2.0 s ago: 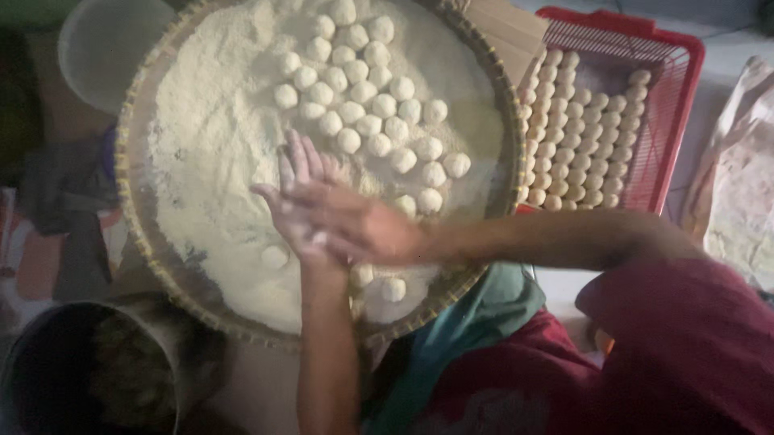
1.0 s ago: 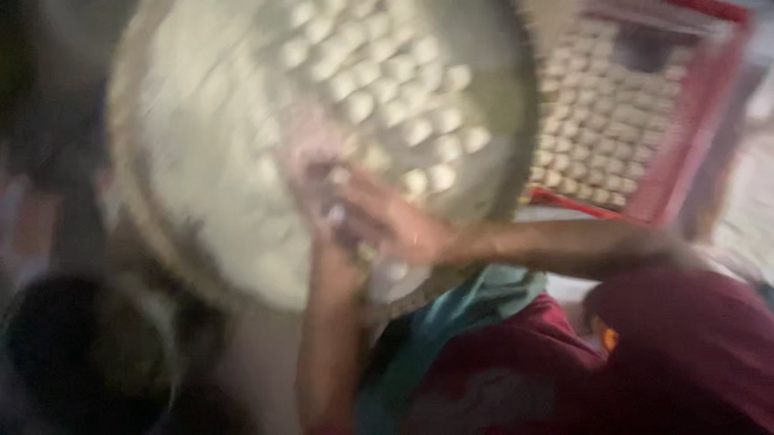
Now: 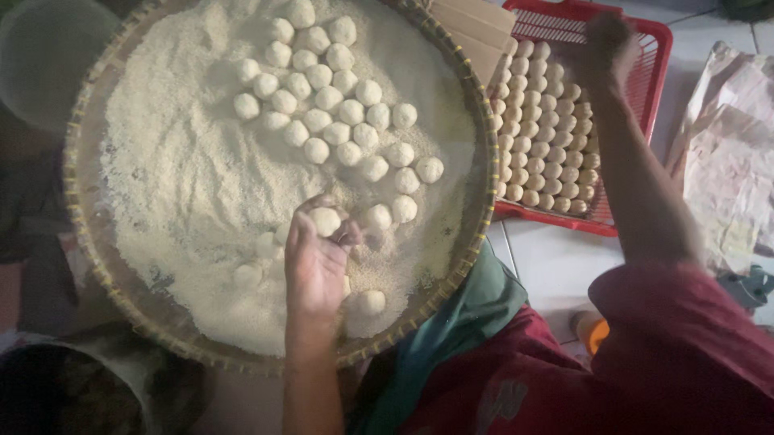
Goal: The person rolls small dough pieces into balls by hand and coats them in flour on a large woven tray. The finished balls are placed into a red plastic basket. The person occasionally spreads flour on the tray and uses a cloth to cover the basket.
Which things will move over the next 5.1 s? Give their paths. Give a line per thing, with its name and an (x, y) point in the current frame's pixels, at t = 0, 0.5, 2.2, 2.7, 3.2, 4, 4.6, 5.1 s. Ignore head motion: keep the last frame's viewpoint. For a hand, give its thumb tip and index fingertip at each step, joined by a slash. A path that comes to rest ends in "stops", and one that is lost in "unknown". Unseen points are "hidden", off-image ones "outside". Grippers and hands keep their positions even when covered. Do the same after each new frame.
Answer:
floured dough ball: (324, 221) hidden hidden (541, 81) (562, 54) stops
left hand: (309, 214)/(326, 205) (244, 203)/(270, 161) (245, 196)/(282, 150) (387, 222)/(371, 185) (392, 235)/(384, 201) (267, 196)/(302, 148) (275, 186)/(295, 139) (272, 189)/(303, 151)
right hand: (562, 24)/(571, 20) (272, 225)/(239, 189) (274, 228)/(252, 192) (565, 70)/(556, 60) (564, 40)/(569, 42) (269, 230)/(248, 198) (283, 218)/(255, 185) (284, 219)/(257, 180)

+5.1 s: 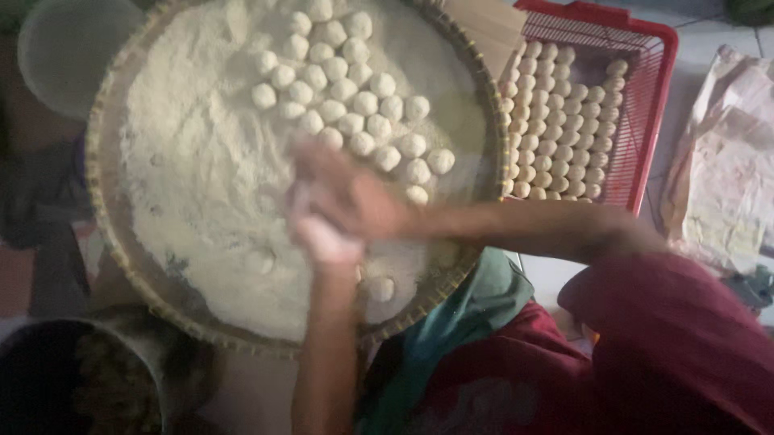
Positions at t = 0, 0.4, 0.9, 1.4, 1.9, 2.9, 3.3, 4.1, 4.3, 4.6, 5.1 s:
floured dough ball: hidden hidden (559, 78) (569, 76) (578, 73) stops
floured dough ball: (416, 196) (416, 196) (416, 196) (418, 202) (365, 172) hidden hidden (399, 228) (547, 92) (562, 77) (581, 59)
floured dough ball: (386, 158) (386, 158) (386, 158) (386, 158) (386, 158) (386, 158) (386, 158) (386, 158) (386, 158) (386, 158) (396, 182)
left hand: (289, 179)/(321, 142) (288, 176)/(326, 139) (419, 197)/(411, 178) (425, 220)/(421, 189) (349, 183)/(368, 157) (322, 170)/(336, 150) (323, 179)/(345, 145) (327, 172)/(341, 140) (408, 186)/(400, 151) (391, 193)/(386, 153) (400, 193)/(396, 168)
right hand: (303, 204)/(279, 166) (306, 205)/(283, 159) (554, 99)/(550, 76) (565, 67)/(568, 64) (383, 159)/(369, 138) (316, 193)/(293, 157) (324, 206)/(303, 160) (391, 222)/(369, 203) (553, 92)/(544, 88) (589, 57)/(598, 60) (581, 44)/(600, 35)

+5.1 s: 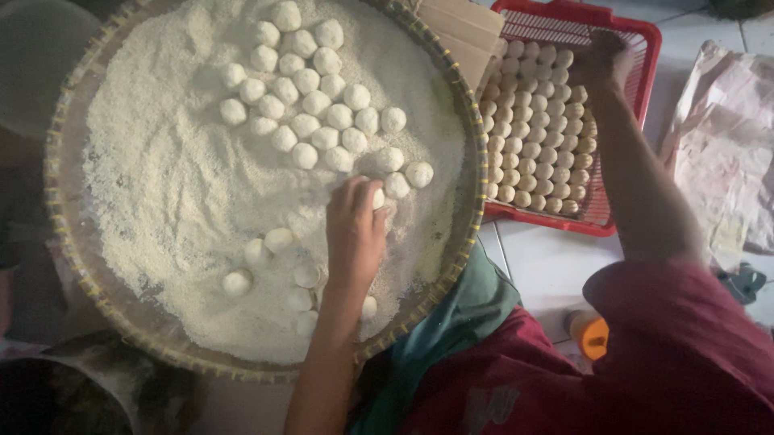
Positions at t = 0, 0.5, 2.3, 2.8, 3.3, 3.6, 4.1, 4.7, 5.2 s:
floured dough ball: (375, 197) hidden hidden (541, 90) (561, 85) (573, 82) (584, 79) stops
floured dough ball: (395, 186) (395, 186) (395, 186) (395, 186) (400, 194) (370, 186) hidden hidden hidden
left hand: (382, 205)/(376, 180) (271, 193)/(292, 146) (251, 197)/(284, 147) (417, 203)/(402, 174) (412, 209)/(399, 184) (378, 197)/(363, 177) (281, 198)/(308, 152) (279, 202)/(306, 158) (274, 195)/(298, 156)
right hand: (564, 43)/(584, 33) (286, 207)/(262, 183) (288, 237)/(261, 205) (547, 88)/(537, 79) (564, 71)/(562, 59) (547, 62)/(537, 41) (289, 231)/(272, 189) (285, 240)/(252, 202) (293, 226)/(277, 196)

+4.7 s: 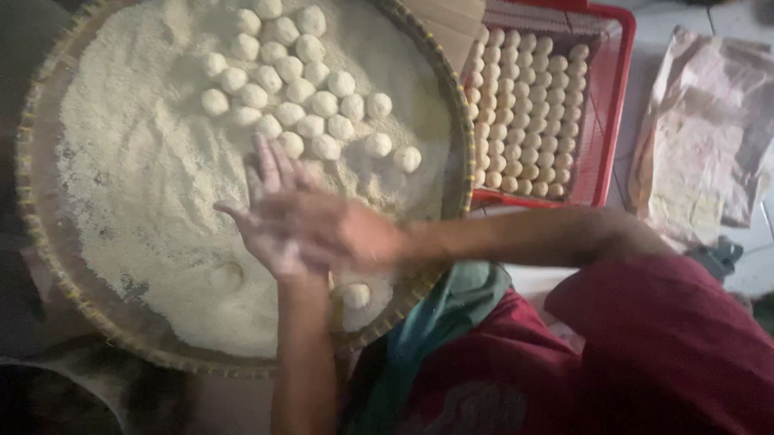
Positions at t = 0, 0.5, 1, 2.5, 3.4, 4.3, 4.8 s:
stained paper cover sheet: (692, 169) (692, 169) (692, 169) (689, 166) (677, 148) (580, 187) (549, 145)
left hand: (267, 193)/(293, 148) (262, 186)/(285, 145) (254, 172)/(285, 131) (270, 192)/(263, 191) (537, 292)/(537, 258) (567, 249)/(534, 213) (541, 231)/(540, 205)
right hand: (276, 226)/(240, 188) (283, 216)/(265, 186) (273, 200)/(253, 166) (640, 99)/(641, 92) (649, 179)/(648, 177) (591, 233)/(590, 220) (550, 242)/(542, 236)

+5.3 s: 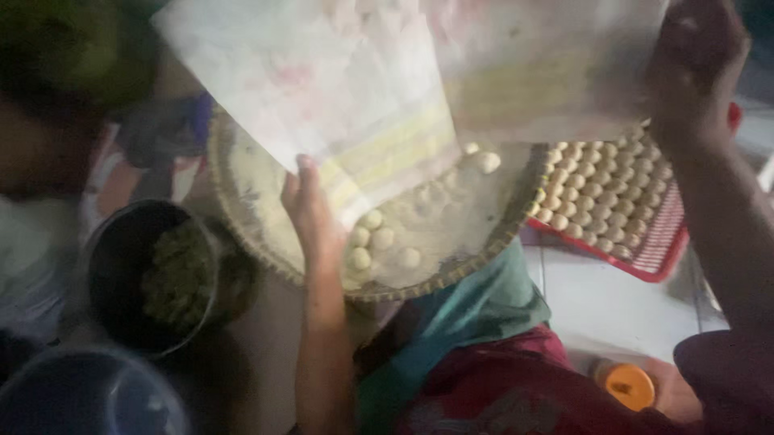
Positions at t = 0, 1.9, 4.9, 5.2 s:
stained paper cover sheet: (435, 79) (664, 179) (617, 182) (620, 179)
right hand: (674, 37)/(664, 62) (661, 243)/(679, 231) unknown

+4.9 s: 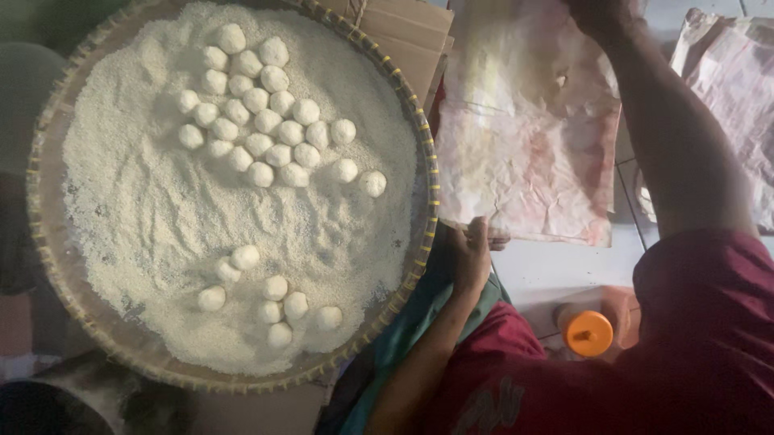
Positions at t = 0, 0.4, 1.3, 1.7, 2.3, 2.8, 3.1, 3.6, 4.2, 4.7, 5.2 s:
left hand: (483, 217)/(496, 227) (483, 216)/(488, 217) (485, 214)/(494, 222) (527, 231)/(519, 207) (539, 216)/(511, 215) (535, 237)/(504, 212) (525, 243)/(503, 211) (520, 240)/(502, 213) (511, 227)/(499, 218) (518, 228)/(503, 215) (516, 233)/(501, 217)

